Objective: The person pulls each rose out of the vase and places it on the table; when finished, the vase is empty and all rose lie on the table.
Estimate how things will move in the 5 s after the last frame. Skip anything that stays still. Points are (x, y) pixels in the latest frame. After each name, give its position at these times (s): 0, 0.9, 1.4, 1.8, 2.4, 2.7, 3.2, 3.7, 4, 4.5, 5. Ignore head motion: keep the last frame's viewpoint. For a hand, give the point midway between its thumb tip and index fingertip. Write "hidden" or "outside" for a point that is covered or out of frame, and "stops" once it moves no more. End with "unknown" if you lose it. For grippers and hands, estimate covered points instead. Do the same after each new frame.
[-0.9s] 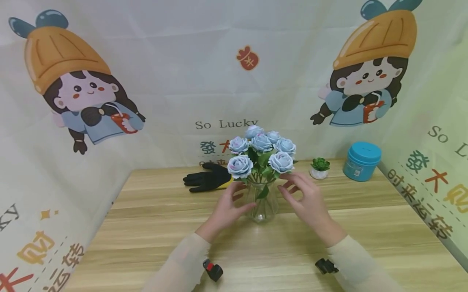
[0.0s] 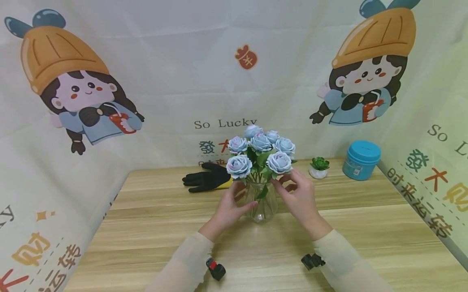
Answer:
light blue rose: (279, 164) (286, 156) (297, 145) (310, 136) (332, 122) (345, 118) (372, 111) (343, 121) (329, 132) (327, 143) (334, 155)
right hand: (266, 175) (269, 170) (275, 162) (285, 154) (299, 143) (308, 140) (324, 136) (316, 147) (311, 156) (316, 166) (326, 175)

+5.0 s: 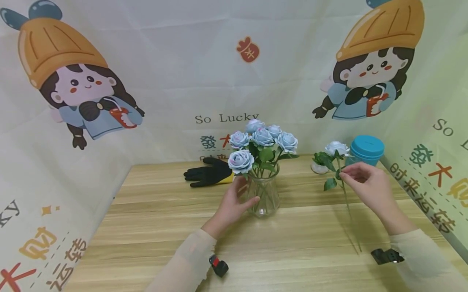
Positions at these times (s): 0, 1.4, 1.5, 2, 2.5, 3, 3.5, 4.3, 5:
light blue rose: (337, 151) (369, 181) (369, 182) (371, 188) stops
right hand: (328, 171) (364, 193) (365, 194) (367, 199) (367, 196) (331, 187) (296, 181) (272, 161) (269, 159)

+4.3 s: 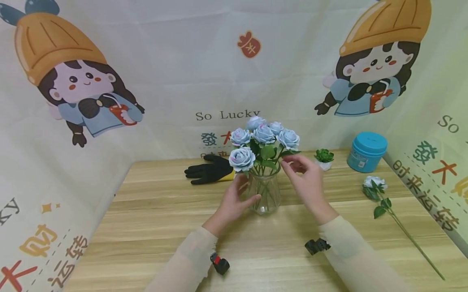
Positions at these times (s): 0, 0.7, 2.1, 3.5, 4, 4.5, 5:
light blue rose: (289, 140) (287, 139) (292, 131) (332, 108) (364, 100) (380, 99) (360, 121)
right hand: (274, 159) (270, 156) (275, 150) (301, 129) (322, 123) (333, 124) (331, 144)

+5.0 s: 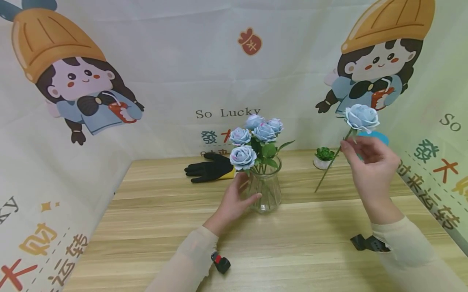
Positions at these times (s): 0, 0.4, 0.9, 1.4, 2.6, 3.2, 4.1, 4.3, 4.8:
light blue rose: (361, 119) (354, 129) (351, 148) (346, 169) (347, 180) stops
right hand: (332, 142) (334, 152) (341, 169) (341, 185) (341, 190) (307, 179) (253, 173) (250, 170) (246, 165)

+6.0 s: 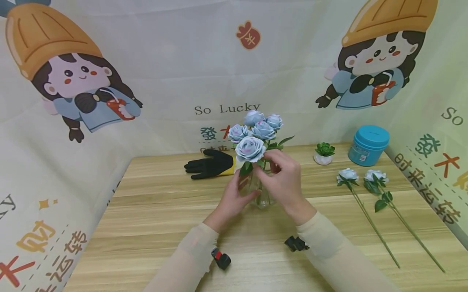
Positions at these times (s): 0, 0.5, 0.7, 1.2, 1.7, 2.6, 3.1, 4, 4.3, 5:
light blue rose: (250, 150) (250, 144) (252, 140) (261, 128) (290, 108) (331, 84) (311, 109) (321, 150) (324, 159) (319, 174)
right hand: (250, 159) (249, 155) (251, 152) (256, 144) (277, 128) (303, 119) (300, 138) (317, 166) (321, 174) (314, 185)

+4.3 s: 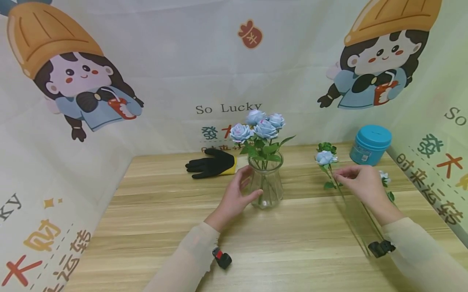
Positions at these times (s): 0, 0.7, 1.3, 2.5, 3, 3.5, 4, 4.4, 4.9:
light blue rose: (325, 159) (320, 174) (319, 175) hidden (318, 175) stops
right hand: (322, 174) (316, 185) (315, 186) (276, 168) (259, 170) stops

